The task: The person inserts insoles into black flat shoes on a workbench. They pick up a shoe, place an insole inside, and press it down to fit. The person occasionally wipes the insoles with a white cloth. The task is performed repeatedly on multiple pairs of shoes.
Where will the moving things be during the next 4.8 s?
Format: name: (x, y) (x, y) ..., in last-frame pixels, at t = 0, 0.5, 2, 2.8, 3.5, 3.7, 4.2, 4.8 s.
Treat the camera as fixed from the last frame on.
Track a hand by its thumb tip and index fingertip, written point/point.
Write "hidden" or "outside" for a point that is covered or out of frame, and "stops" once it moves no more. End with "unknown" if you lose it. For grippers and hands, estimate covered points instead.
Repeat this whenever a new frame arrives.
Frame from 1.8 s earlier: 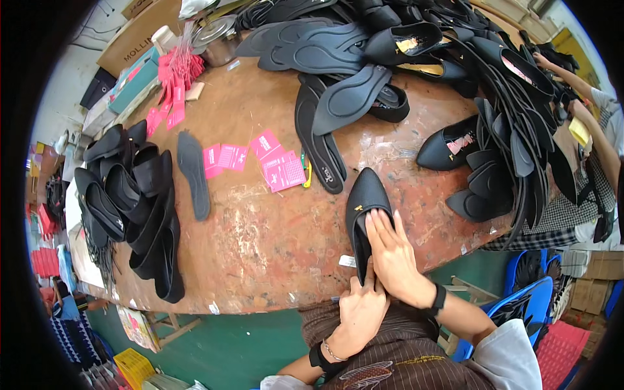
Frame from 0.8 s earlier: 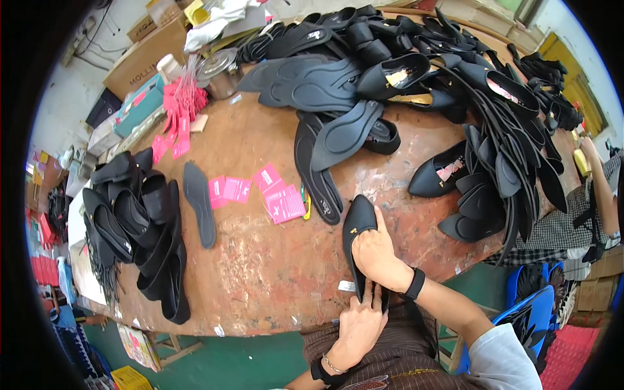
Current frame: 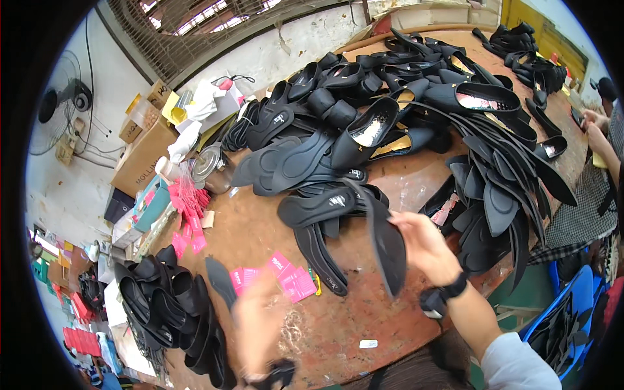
black flat shoe, pink inside: (371, 197) (369, 198) (365, 337) (362, 341) (380, 324) (390, 316) (385, 314) (390, 312)
black cushioned insole: (384, 239) (447, 278) (414, 309) (372, 343) (384, 324) (394, 326) (396, 337) (398, 336)
left hand: (281, 299)/(273, 276) (395, 222)/(384, 206) (351, 371)/(354, 368) (363, 380)/(300, 363) (395, 370)/(378, 354) (419, 367)/(405, 350) stops
right hand: (394, 219)/(378, 214) (453, 269)/(440, 263) (415, 324)/(402, 318) (355, 368)/(343, 359) (384, 307)/(377, 294) (388, 307)/(389, 293) (392, 321)/(384, 306) (396, 325)/(388, 301)

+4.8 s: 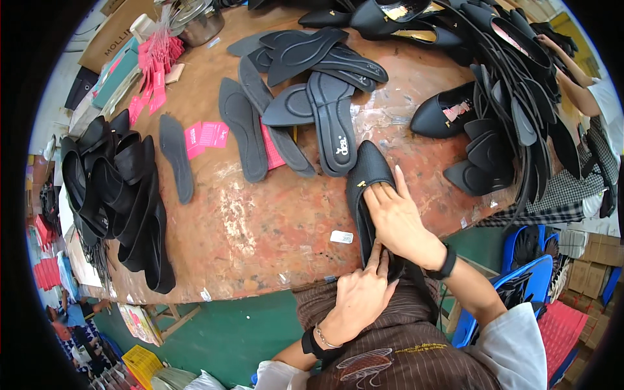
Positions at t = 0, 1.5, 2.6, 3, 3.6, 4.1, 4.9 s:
black flat shoe, pink inside: (371, 207) (49, 165) hidden hidden hidden hidden hidden
black flat shoe, yellow inside: (388, 15) (388, 15) (367, 5) (289, 242) (338, 224) stops
black cushioned insole: (304, 53) (316, 56) (416, 103) (398, 104) (464, 173) (349, 232) (352, 227)
left hand: (395, 281)/(382, 261) (68, 214)/(56, 208) (342, 54)/(347, 34) (310, 240)/(298, 229) (300, 274)/(299, 268) (332, 276)/(253, 254) (304, 265)/(290, 245)
right hand: (376, 224)/(371, 192) (351, 51)/(345, 57) (425, 117)/(409, 103) (416, 106)/(391, 89) (448, 187)/(439, 140) (332, 265)/(313, 251) (318, 271)/(298, 266)

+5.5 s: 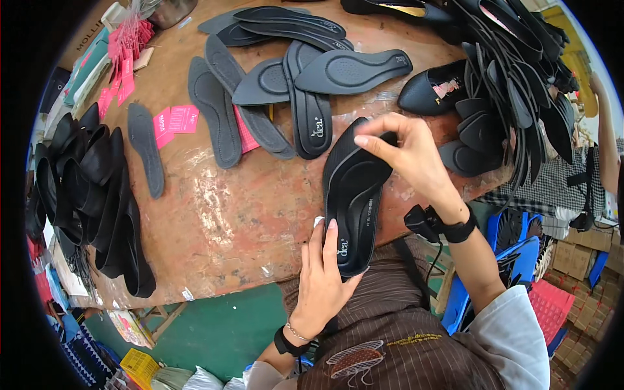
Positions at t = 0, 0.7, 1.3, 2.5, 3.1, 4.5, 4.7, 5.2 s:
black flat shoe, yellow inside: (349, 200) (358, 183) (376, 181) (356, 173) hidden hidden hidden hidden
black flat shoe, yellow inside: (400, 9) (400, 9) (400, 9) (400, 9) (400, 9) (297, 217) (299, 218) (305, 210)
black cushioned insole: (357, 200) (362, 211) (368, 212) (346, 218) hidden hidden hidden hidden
black cushioned insole: (353, 72) (353, 72) (353, 72) (353, 72) (349, 76) (406, 194) (360, 198) (320, 217)
left hand: (360, 268)/(331, 222) (379, 252)/(331, 204) (376, 247)/(331, 201) (360, 238)/(326, 195) (74, 249)/(59, 235) (269, 267)/(268, 258) (295, 259)/(241, 231) (309, 272)/(220, 242)
right hand: (360, 146)/(362, 131) (359, 200)/(351, 180) (368, 194)/(380, 155) (353, 167)/(358, 162) (376, 90)/(363, 91) (412, 221)/(396, 157) (330, 242)/(311, 224) (293, 260)/(278, 244)

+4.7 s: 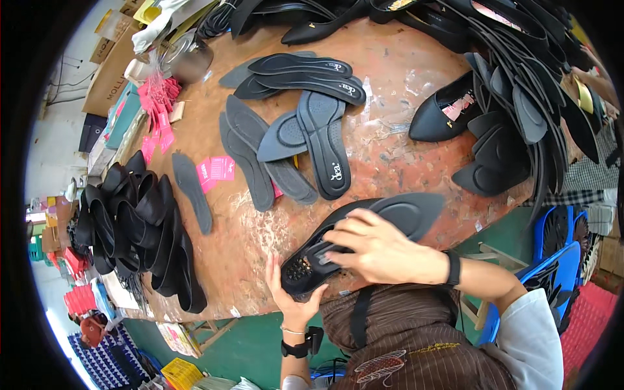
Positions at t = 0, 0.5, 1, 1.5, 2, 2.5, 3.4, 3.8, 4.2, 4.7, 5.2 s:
black flat shoe, yellow inside: (327, 249) (333, 241) (336, 242) (365, 216) (368, 209) (368, 203) (368, 202) (149, 237) (84, 210) hidden hidden
black cushioned insole: (380, 229) (347, 245) (350, 241) (366, 217) (371, 237) (373, 240) (379, 241) hidden hidden hidden hidden
black cushioned insole: (300, 65) (300, 65) (300, 65) (300, 65) (300, 65) (300, 65) (300, 65) (307, 57) (298, 79) (332, 73) (352, 72)
black cushioned insole: hidden hidden hidden hidden hidden hidden (296, 71) (296, 71) (296, 71) (324, 80) (284, 104)
grey-backed insole: hidden hidden hidden hidden hidden hidden hidden hidden hidden (307, 23) (355, 27)
left hand: (327, 283)/(278, 260) (339, 295)/(260, 269) (302, 278)/(295, 263) (382, 284)/(365, 255) (394, 284)/(381, 273) (391, 284)/(383, 257) (396, 277)/(386, 254) (169, 339)/(148, 312) (84, 235)/(70, 227) (341, 121)/(286, 85) (285, 135)/(272, 121)
right hand: (353, 270)/(335, 255) (325, 284)/(311, 271) (322, 289)/(305, 279) (367, 179)/(376, 143) (376, 233)/(363, 211) (372, 215)/(366, 190) (367, 198)/(372, 196) (346, 83)/(343, 77) (311, 94)/(316, 70) (344, 83)/(348, 80) (376, 75)/(362, 71)

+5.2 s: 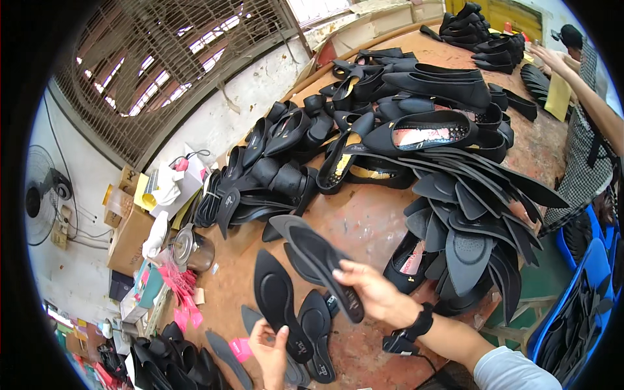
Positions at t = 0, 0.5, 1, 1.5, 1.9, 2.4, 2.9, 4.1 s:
black flat shoe, pink inside: (287, 133) (287, 133) (287, 133) (302, 255) (331, 367) outside outside (377, 365)
black cushioned insole: (322, 263) (330, 316) (384, 324) (417, 346) (454, 339) (398, 372) (378, 388) (380, 366)
black cushioned insole: (280, 304) (276, 318) stops
black cushioned insole: hidden (332, 266) (372, 240) stops
grey-backed insole: (304, 244) (354, 265) (396, 240) stops
left hand: (288, 326)/(275, 318) (295, 264)/(327, 252) (301, 178)/(280, 168) (303, 295)/(302, 280) outside outside outside (409, 389)/(400, 377)
right hand: (334, 277)/(324, 273) (363, 332)/(344, 335) (413, 329)/(391, 321) (414, 346)/(413, 351) (482, 302)/(439, 293) outside/(379, 388) outside (383, 349)/(380, 337)

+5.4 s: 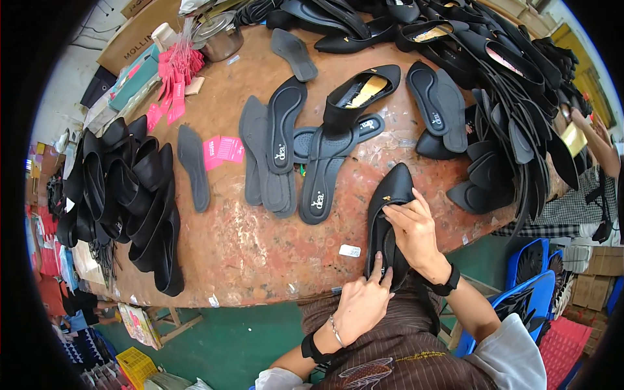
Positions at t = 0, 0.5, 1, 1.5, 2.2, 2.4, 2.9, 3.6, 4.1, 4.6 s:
black flat shoe, pink inside: (388, 224) (387, 225) (390, 218) (394, 214) (388, 216) (389, 221) (76, 182) hidden hidden hidden
black cushioned insole: (390, 239) (388, 241) (392, 256) hidden hidden hidden hidden hidden hidden hidden
black cushioned insole: (324, 175) (324, 175) (324, 175) (324, 175) (324, 175) (324, 175) (322, 175) (338, 198) (366, 234) (471, 186)
grey-backed insole: (270, 164) (270, 164) (270, 164) (270, 164) (270, 164) (270, 164) (270, 164) (285, 214) (302, 250) (244, 161)
left hand: (389, 295)/(388, 272) (386, 304)/(383, 301) (397, 292)/(393, 277) (404, 285)/(397, 286) (394, 290)/(393, 274) (397, 292)/(396, 273) (82, 277)/(63, 249) (381, 235)/(327, 149) (391, 250)/(331, 198) (256, 125)/(231, 100)
right hand: (395, 221)/(386, 210) (383, 261)/(374, 231) (387, 215)/(389, 210) (402, 233)/(395, 206) (387, 221)/(389, 214) (388, 219)/(391, 216) (351, 188)/(322, 167) (348, 223)/(351, 145) (370, 243)/(381, 185) (494, 171)/(449, 146)

